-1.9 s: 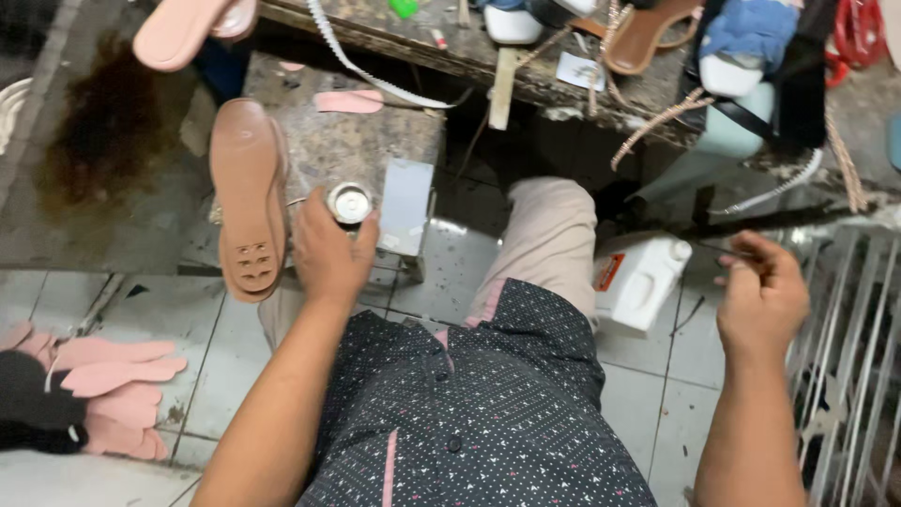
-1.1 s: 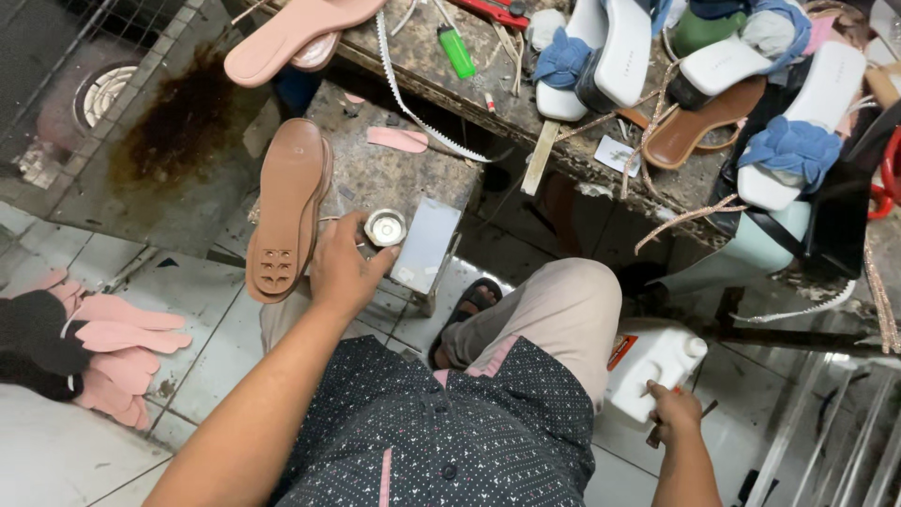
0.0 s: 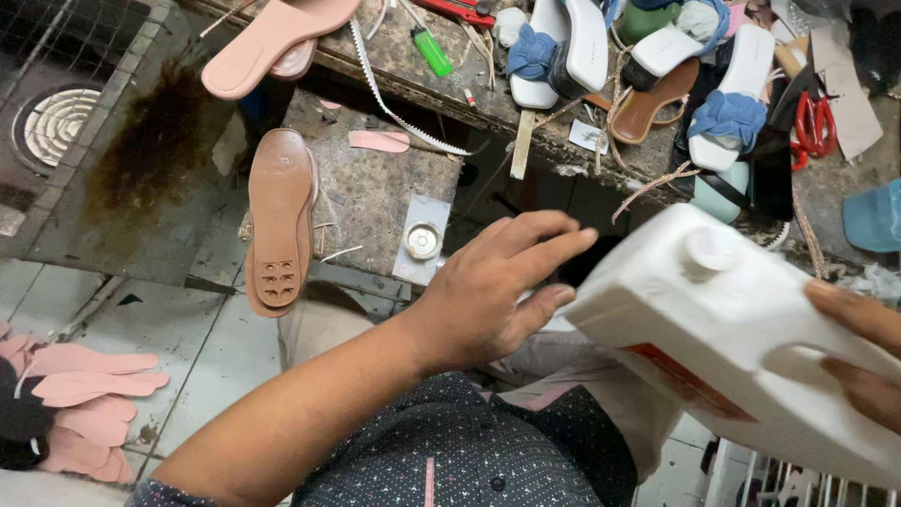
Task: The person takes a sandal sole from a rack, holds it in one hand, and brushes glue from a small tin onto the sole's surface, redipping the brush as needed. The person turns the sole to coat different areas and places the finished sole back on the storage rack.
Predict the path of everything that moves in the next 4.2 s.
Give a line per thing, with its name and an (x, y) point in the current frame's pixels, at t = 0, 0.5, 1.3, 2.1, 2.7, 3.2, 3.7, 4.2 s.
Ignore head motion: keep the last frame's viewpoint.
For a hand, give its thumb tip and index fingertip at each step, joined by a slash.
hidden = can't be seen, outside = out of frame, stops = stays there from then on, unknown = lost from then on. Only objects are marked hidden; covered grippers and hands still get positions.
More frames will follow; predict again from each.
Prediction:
white plastic jug with red label: (732, 345) (565, 316) (546, 275) (542, 289) (534, 286) (533, 277) (525, 271) (515, 267)
white screw cap: (711, 251) hidden hidden hidden (374, 227) stops
left hand: (560, 298)/(577, 238) (508, 297)/(503, 256) (509, 278)/(497, 244) (504, 285)/(499, 253) (392, 233)/(375, 212) (446, 277)/(427, 228) (452, 273)/(428, 234) (455, 272)/(431, 233)
right hand: (772, 370)/(751, 293) (603, 332)/(539, 281) (586, 304)/(530, 259) (575, 315)/(523, 270) (568, 310)/(517, 274) (553, 290)/(511, 257) (550, 283)/(503, 254) (542, 279)/(495, 250)

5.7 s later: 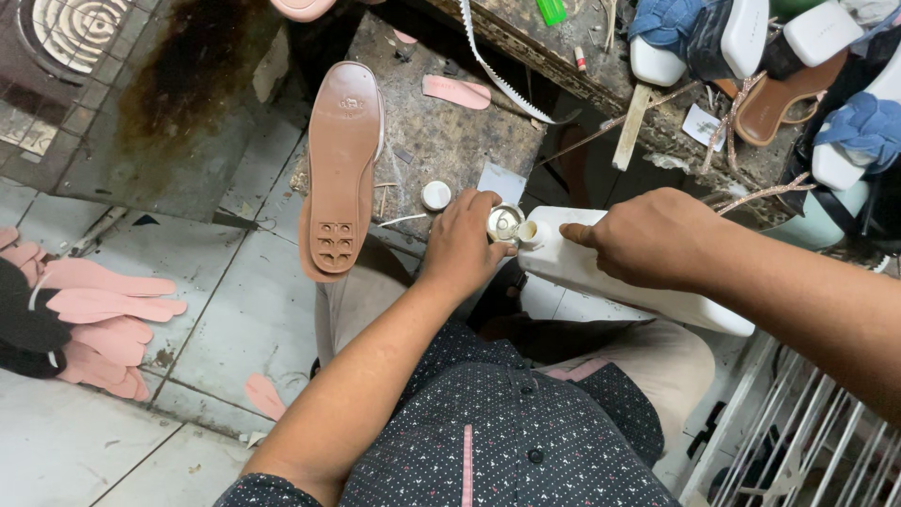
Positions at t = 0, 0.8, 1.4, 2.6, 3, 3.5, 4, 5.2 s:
small round metal glue tin: (504, 223) (503, 224) (501, 226) (392, 178) (414, 181) stops
white plastic jug with red label: (619, 275) (589, 257) (577, 230) (634, 256) stops
white screw cap: (436, 194) (436, 194) (436, 194) hidden (677, 222) (606, 233) hidden hidden
brown sandal sole with perforated heel: (341, 166) (341, 166) (341, 166) (341, 166) (341, 166) (341, 166) (341, 160) (307, 284)
left hand: (513, 252)/(497, 204) (509, 249)/(494, 202) (505, 251)/(488, 203) (400, 208)/(357, 157) (421, 204)/(389, 156) (431, 257)/(395, 205) (373, 272)/(342, 240) (143, 288)/(152, 255)
right hand: (611, 251)/(561, 231) (600, 264)/(567, 226) (572, 236)/(575, 213) (421, 206)/(409, 185) (659, 233)/(691, 209) (593, 228)/(606, 206) (568, 213)/(577, 205) (564, 207)/(575, 206)

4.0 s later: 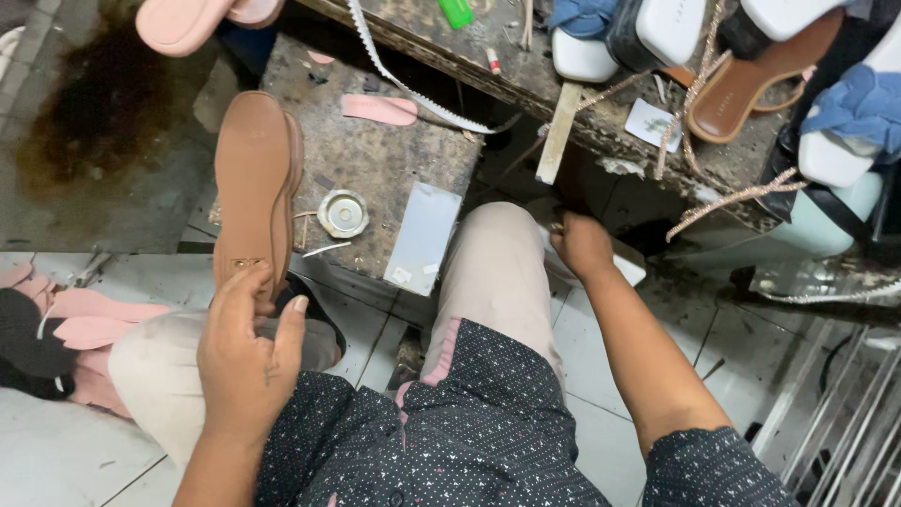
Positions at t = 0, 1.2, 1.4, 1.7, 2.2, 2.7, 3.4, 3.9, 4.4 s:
brown sandal sole with perforated heel: (251, 190) (219, 320) (286, 382) (291, 405) (237, 368) (224, 357) (232, 351) (230, 342) (246, 333)
glue brush with red-tipped wooden handle: hidden hidden hidden hidden (517, 193) (456, 165) (379, 190) (380, 194) (430, 160)
left hand: (299, 302)/(264, 271) (32, 336)/(56, 300) (121, 336)/(173, 299) (234, 370)/(301, 329) (163, 342)/(266, 298) (154, 329)/(253, 278) (163, 336)/(248, 277) (156, 330)/(235, 268) (199, 333)/(242, 246)
right hand: (544, 222)/(554, 213) (538, 216)/(553, 213) (534, 218)/(558, 217) (583, 211)/(582, 194) (527, 184)/(508, 173) (453, 163)/(441, 161) (363, 202)/(365, 186) (370, 207)/(369, 190) (412, 171)/(413, 158)

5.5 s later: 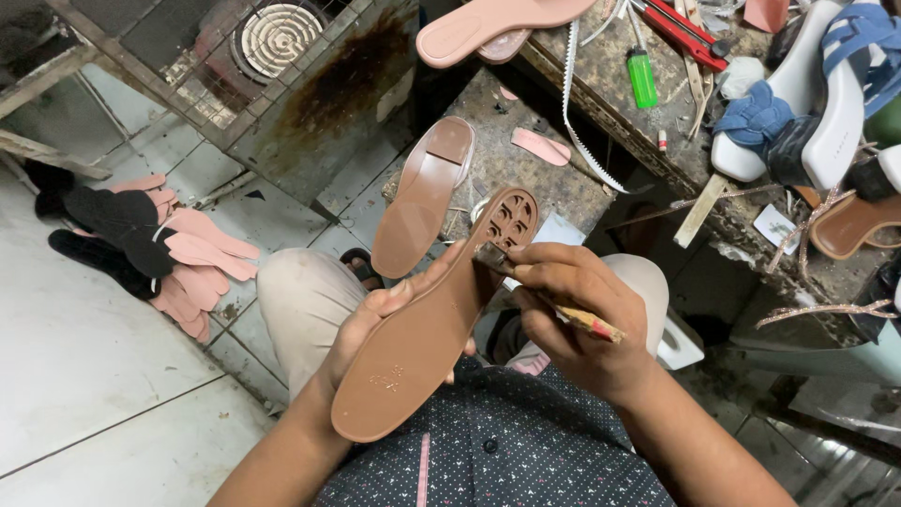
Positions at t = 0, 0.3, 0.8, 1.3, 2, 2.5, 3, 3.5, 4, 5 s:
glue brush with red-tipped wooden handle: (550, 294) (552, 294) (548, 291) (550, 285) (531, 304) (529, 293) (536, 283) (522, 298) (509, 311) (544, 263)
left hand: (399, 290)/(464, 251) (393, 288)/(464, 257) (402, 288)/(469, 257) (407, 287)/(468, 255) (414, 287)/(466, 248) stops
right hand: (521, 299)/(525, 273) (523, 294)/(529, 269) (518, 292)/(524, 266) (522, 282)/(528, 260) (505, 293)/(515, 271) (509, 289)/(515, 264) (511, 277)/(521, 255) (499, 290)/(506, 269) (491, 305)/(493, 281) (518, 266)/(528, 246)

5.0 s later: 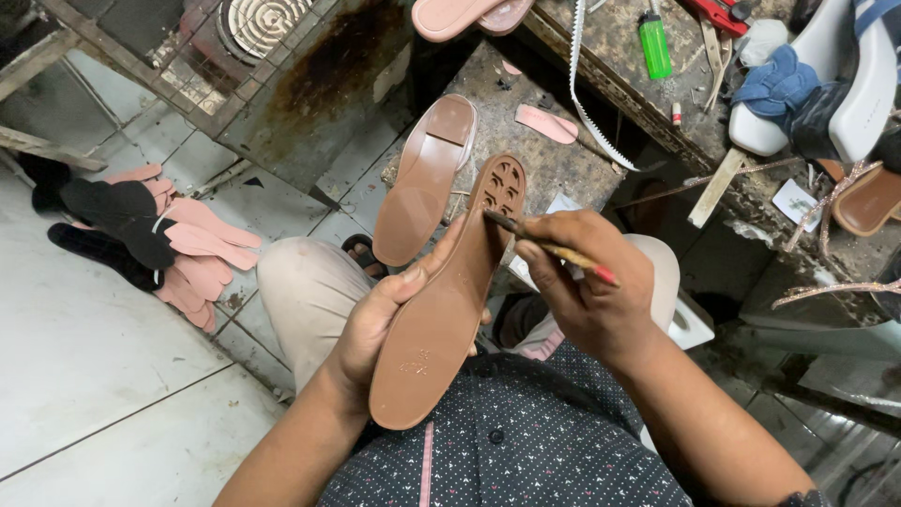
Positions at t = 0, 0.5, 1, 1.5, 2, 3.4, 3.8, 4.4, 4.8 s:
brown sandal sole with perforated heel: (445, 293) (466, 265) (454, 281) (456, 283) (458, 288) (396, 235) (409, 223) (473, 241) (473, 243)
glue brush with red-tipped wooden handle: (550, 246) (506, 314) (525, 317) (527, 309) (543, 281) (517, 196) (552, 205) (533, 276) (536, 278)
left hand: (419, 269)/(468, 223) (430, 266)/(464, 215) (413, 254)/(476, 229) (420, 257)/(481, 229) (422, 258)/(482, 231) (337, 250)/(406, 219) (343, 235)/(394, 197) (399, 246)/(468, 214) (400, 247)/(467, 219)
right hand: (523, 251)/(533, 229) (476, 301)/(495, 275) (496, 313)/(498, 285) (500, 306)/(503, 278) (515, 280)/(521, 253) (501, 199)/(512, 190) (537, 212)/(537, 203) (499, 282)/(503, 252) (507, 284)/(512, 251)

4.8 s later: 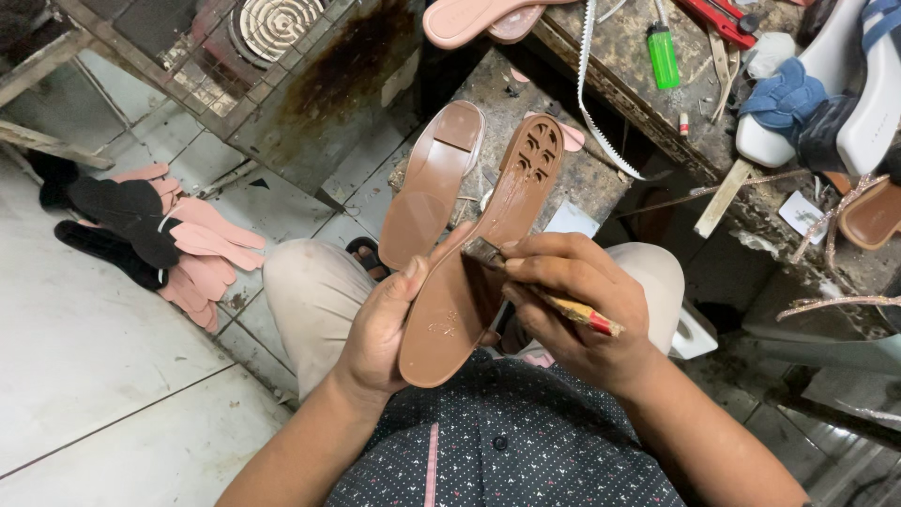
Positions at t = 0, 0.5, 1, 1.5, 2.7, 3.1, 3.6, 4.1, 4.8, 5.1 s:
brown sandal sole with perforated heel: (480, 252) (482, 254) (483, 252) (484, 253) (489, 252) (489, 254) (487, 255) (486, 258) (393, 246) (387, 237)
glue brush with red-tipped wooden handle: (543, 289) (557, 273) (532, 303) (511, 335) (507, 329) (503, 330) (510, 342) (501, 341) (551, 199) (529, 205)
left hand: (409, 256)/(474, 227) (415, 260)/(474, 231) (417, 259)/(476, 231) (419, 257)/(475, 229) (425, 255)/(478, 230) (429, 253)/(482, 229) (426, 255)/(481, 231) (426, 255)/(481, 232) (326, 244)/(375, 218) (397, 304)/(328, 220)
right hand: (514, 294)/(520, 262) (527, 274)/(534, 247) (501, 306)/(507, 274) (481, 335)/(485, 305) (474, 324)/(483, 294) (474, 325)/(481, 295) (479, 333)/(482, 310) (471, 335)/(471, 309) (533, 207)/(540, 197) (514, 209)/(522, 201)

